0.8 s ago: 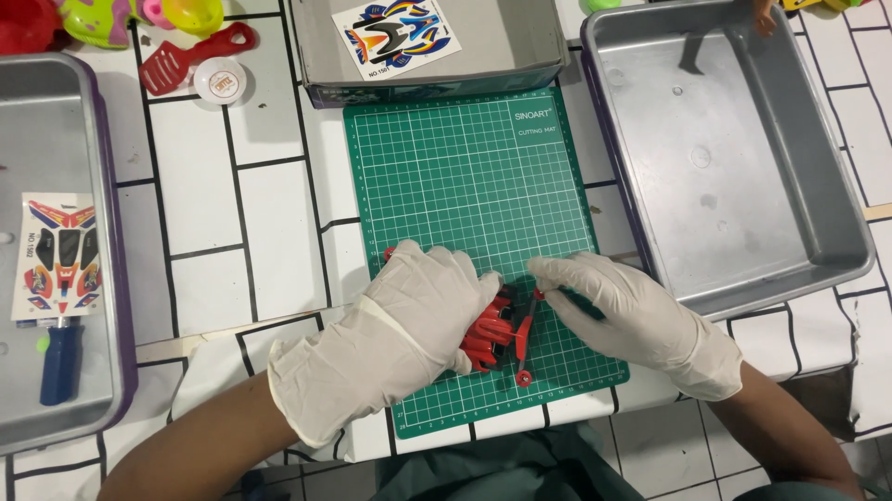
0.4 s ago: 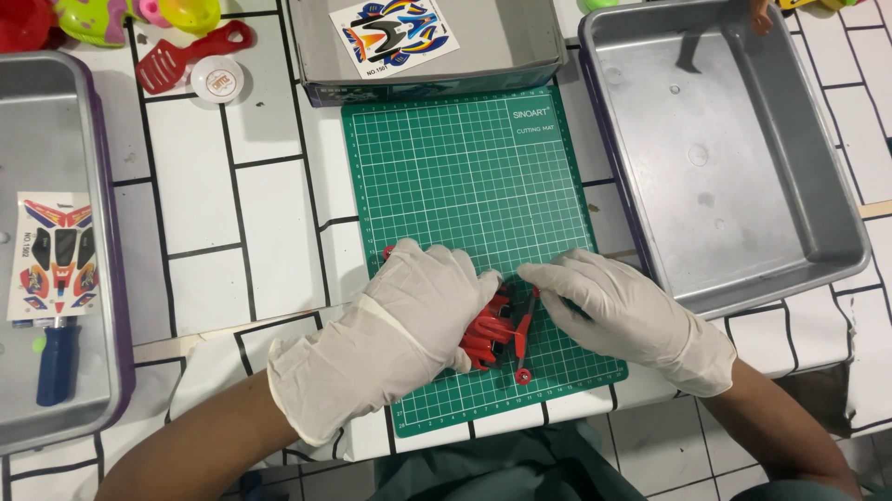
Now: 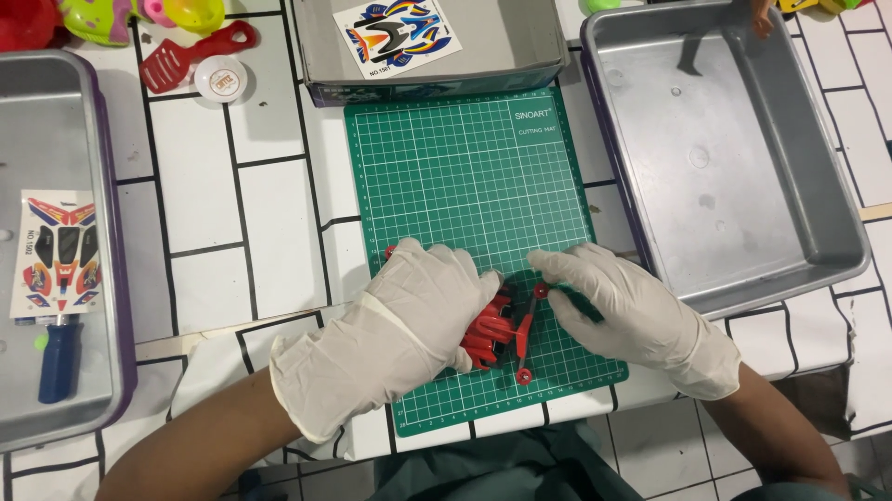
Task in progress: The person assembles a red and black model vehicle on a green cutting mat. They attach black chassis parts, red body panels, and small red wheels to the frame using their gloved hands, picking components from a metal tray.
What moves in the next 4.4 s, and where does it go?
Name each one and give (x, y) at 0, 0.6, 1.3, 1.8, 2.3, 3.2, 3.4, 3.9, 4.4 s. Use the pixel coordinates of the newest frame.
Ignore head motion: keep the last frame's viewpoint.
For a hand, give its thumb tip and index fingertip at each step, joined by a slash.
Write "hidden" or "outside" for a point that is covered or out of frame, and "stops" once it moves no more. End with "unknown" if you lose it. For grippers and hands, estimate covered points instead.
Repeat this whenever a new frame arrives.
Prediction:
red and black model car: (457, 315) (458, 314) (457, 313) (457, 312) (458, 313) (464, 301) (468, 300) (478, 267) (489, 272)
left hand: (465, 379)/(463, 296) (464, 375)/(467, 294) (463, 377)/(462, 295) (462, 383)/(464, 296) (465, 374)/(468, 292) (480, 357)/(464, 277) (476, 362)/(473, 281) (498, 318)/(484, 225) (158, 228)/(170, 223)
right hand: (557, 291)/(536, 254) (551, 287)/(525, 263) (555, 287)/(527, 267) (547, 291)/(530, 264) (557, 285)/(525, 270) (607, 275)/(614, 222) (595, 298)/(592, 248) (603, 295)/(602, 244) (588, 312)/(589, 245)

